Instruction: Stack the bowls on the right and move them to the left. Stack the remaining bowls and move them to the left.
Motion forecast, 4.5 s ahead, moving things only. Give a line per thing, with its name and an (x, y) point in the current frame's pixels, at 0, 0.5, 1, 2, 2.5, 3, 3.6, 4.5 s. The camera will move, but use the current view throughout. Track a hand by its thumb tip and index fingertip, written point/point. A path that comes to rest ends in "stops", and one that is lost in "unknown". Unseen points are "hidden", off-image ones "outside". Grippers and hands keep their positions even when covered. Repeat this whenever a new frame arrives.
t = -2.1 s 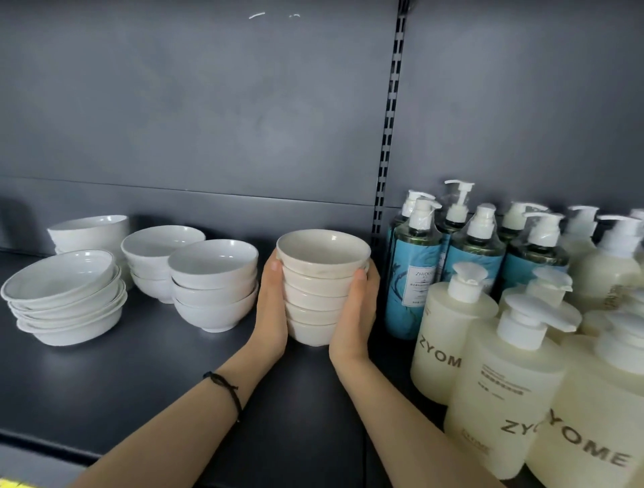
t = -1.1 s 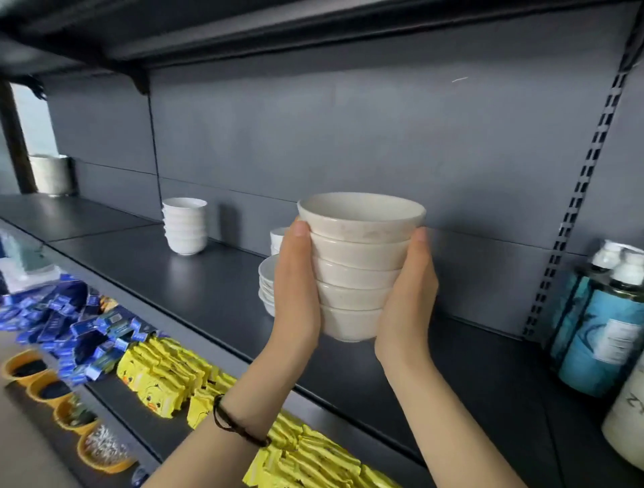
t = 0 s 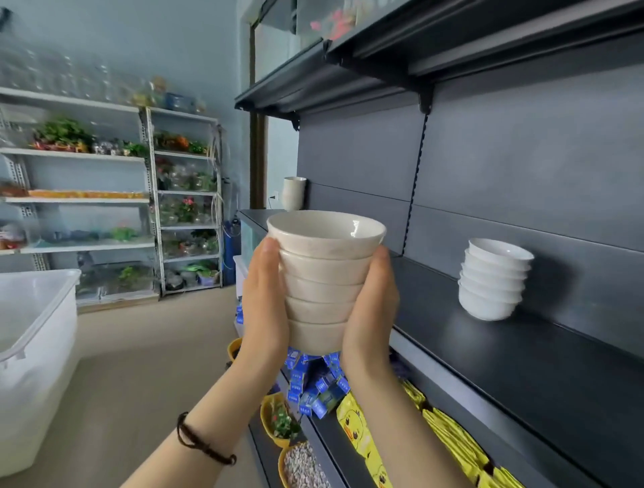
stack of cream bowls: (323, 282) (257, 225) (239, 203) (282, 203) (297, 203) stops
left hand: (272, 239)/(300, 235) (218, 194)/(238, 196) (211, 180)/(227, 184) (270, 192)/(275, 187) (286, 206)/(292, 189) (291, 202)/(295, 189) (281, 214)/(288, 210) (310, 254)/(327, 247)
right hand: (375, 249)/(350, 240) (276, 201)/(271, 201) (248, 185)/(247, 186) (284, 190)/(293, 189) (295, 189)/(307, 190) (293, 198)/(304, 192) (295, 218)/(304, 219) (303, 271)/(325, 265)

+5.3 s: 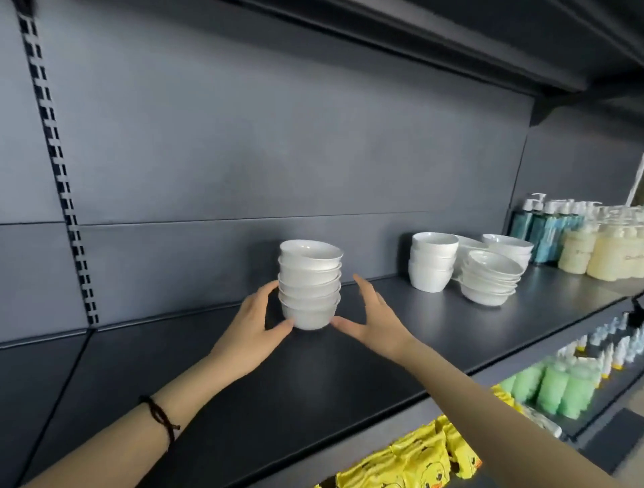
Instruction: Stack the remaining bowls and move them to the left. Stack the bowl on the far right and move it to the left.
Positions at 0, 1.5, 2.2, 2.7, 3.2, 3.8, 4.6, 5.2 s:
stack of five white rimmed bowls: (310, 285) (90, 325) hidden hidden hidden hidden hidden hidden
left hand: (293, 316)/(281, 274) (78, 312)/outside unknown
right hand: (328, 317)/(354, 272) (100, 328)/(115, 241) unknown

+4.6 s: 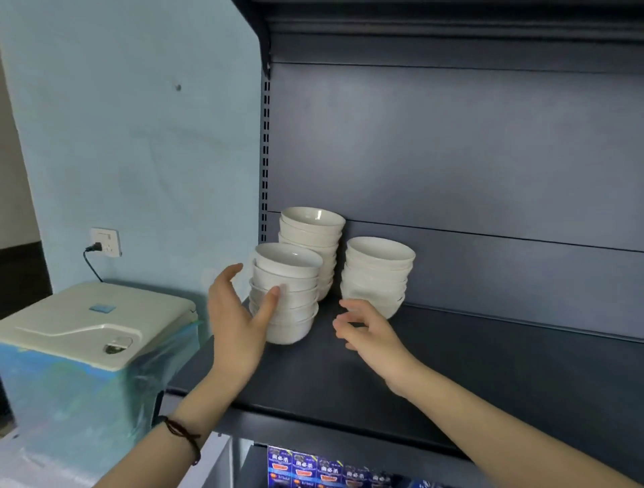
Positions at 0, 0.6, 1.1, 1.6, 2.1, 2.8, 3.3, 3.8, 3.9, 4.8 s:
left hand: (281, 282)/(243, 265) (640, 450)/(615, 409) outside outside outside outside outside outside outside outside
right hand: (334, 322)/(335, 303) outside unknown

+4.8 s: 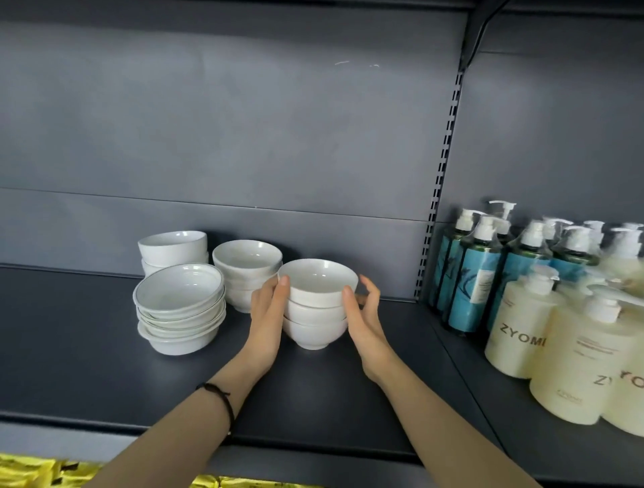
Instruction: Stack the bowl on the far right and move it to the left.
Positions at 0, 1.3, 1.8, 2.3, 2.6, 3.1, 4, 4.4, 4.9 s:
stack of three white footed bowls: (316, 303) (225, 251) outside outside outside outside outside outside outside
left hand: (282, 275)/(296, 276) (178, 209)/(201, 199) outside outside outside outside outside outside outside
right hand: (342, 289)/(355, 273) (223, 226)/(262, 179) outside outside outside outside outside outside outside

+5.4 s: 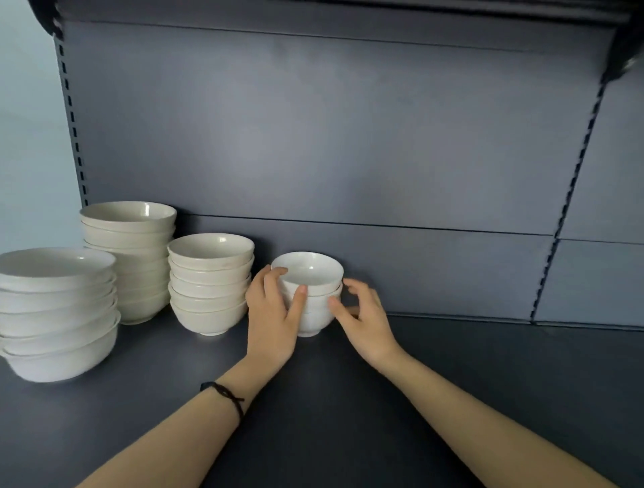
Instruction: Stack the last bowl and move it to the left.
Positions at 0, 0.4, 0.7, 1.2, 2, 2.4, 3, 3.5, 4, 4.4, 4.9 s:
left hand: (301, 287)/(285, 274) (342, 327)/(335, 304) (416, 375)/(414, 349) outside outside outside outside outside outside outside outside
right hand: (329, 299)/(338, 280) (392, 373)/(394, 358) (482, 415)/(502, 384) outside outside outside outside outside outside outside outside

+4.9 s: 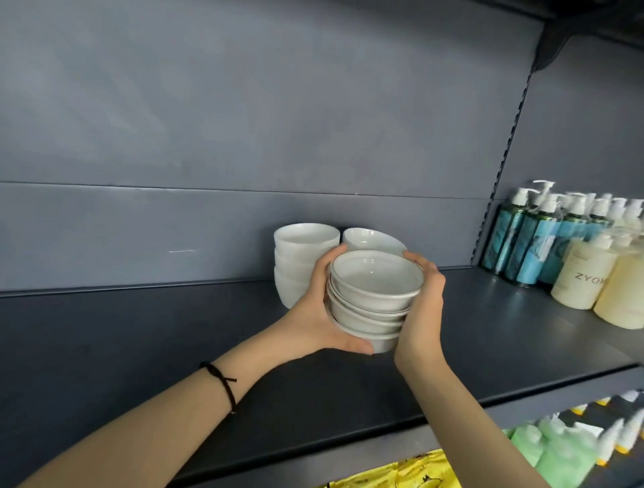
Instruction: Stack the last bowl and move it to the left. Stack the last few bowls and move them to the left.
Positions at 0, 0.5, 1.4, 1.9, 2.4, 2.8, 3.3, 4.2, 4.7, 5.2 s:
stack of shallow white dishes: (372, 300) (182, 264) hidden hidden hidden hidden outside outside outside outside
left hand: (378, 352)/(350, 244) (129, 349)/(62, 183) unknown
right hand: (418, 257)/(391, 253) (196, 179)/(123, 202) unknown

